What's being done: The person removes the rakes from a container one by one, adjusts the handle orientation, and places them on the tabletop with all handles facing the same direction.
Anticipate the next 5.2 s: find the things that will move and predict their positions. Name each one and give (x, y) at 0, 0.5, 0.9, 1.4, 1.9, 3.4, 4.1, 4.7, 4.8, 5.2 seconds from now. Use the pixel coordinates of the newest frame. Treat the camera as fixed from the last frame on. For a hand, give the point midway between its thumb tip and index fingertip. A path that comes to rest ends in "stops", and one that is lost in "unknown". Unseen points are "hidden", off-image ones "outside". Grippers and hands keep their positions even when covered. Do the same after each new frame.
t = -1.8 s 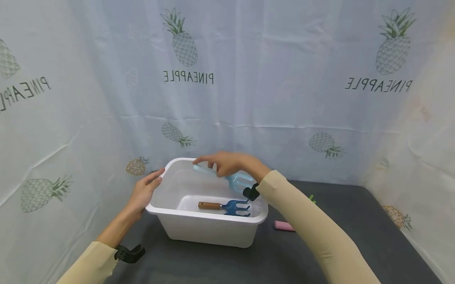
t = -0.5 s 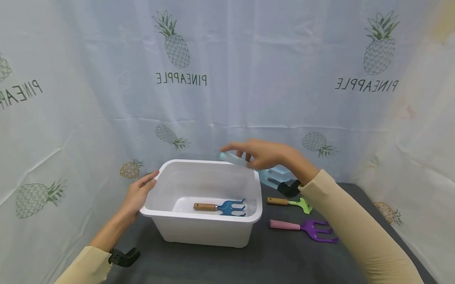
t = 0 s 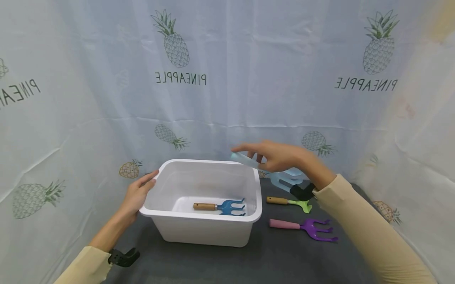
light blue rake: (267, 170) (283, 181) (296, 192) (309, 209) (312, 226) (310, 255) (310, 253) (304, 248) stops
right hand: (244, 161) (262, 170) (274, 180) (285, 195) (290, 212) (287, 251) (288, 250) (288, 238) (289, 231) (286, 205)

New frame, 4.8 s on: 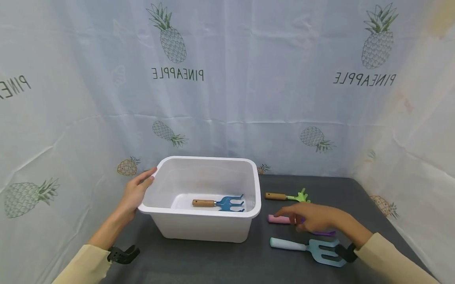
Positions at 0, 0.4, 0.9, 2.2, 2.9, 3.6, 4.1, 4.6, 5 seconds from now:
blue rake with wooden handle: (218, 204) (218, 204) (218, 204) (218, 204) (218, 204) (218, 204) (217, 201) (212, 192) (212, 188)
right hand: (287, 227) (285, 201) (262, 176) (198, 184) (192, 196) (198, 204) (198, 203) (193, 196) (192, 191)

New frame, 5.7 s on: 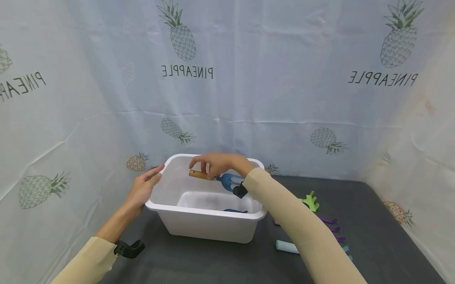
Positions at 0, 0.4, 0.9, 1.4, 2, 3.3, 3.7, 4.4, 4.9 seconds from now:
blue rake with wooden handle: (218, 178) (222, 170) (241, 159) (299, 163) (349, 190) (356, 208) stops
left hand: (159, 170) (160, 170) (161, 168) (162, 166) (165, 159) (162, 163) (162, 164) stops
right hand: (198, 175) (200, 167) (218, 153) (276, 157) (330, 185) (342, 206) (341, 207) (341, 206) (314, 173)

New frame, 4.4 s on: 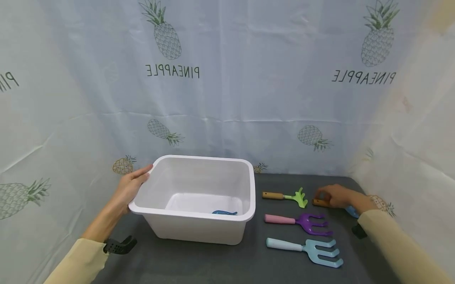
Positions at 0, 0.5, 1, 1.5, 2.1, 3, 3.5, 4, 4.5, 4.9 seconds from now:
blue rake with yellow handle: (215, 213) (215, 213) (215, 213) (215, 213) (215, 213) (205, 206) (205, 202) (205, 198) (204, 196) (203, 194)
right hand: (328, 202) (301, 171) (245, 165) (200, 187) (190, 214) (204, 214) (201, 209) (197, 204) (195, 201) (193, 198)

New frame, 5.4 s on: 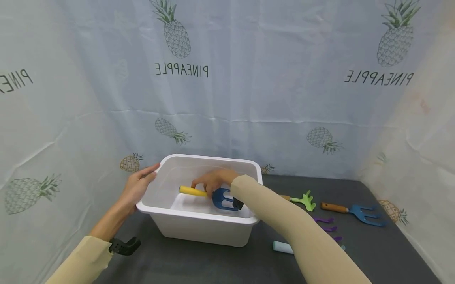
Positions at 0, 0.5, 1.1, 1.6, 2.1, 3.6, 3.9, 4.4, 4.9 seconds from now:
blue rake with yellow handle: (210, 195) (207, 192) (207, 191) (206, 190) (206, 189) (217, 171) (222, 166) (245, 165) (281, 174)
right hand: (198, 196) (195, 193) (193, 191) (192, 192) (191, 191) (201, 169) (206, 164) (229, 163) (266, 173)

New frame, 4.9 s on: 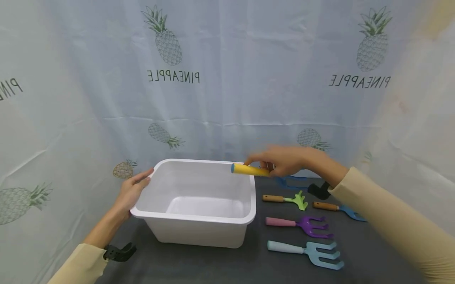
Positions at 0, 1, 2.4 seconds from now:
blue rake with yellow handle: (272, 174) (340, 202) hidden
right hand: (257, 173) (325, 199) unknown

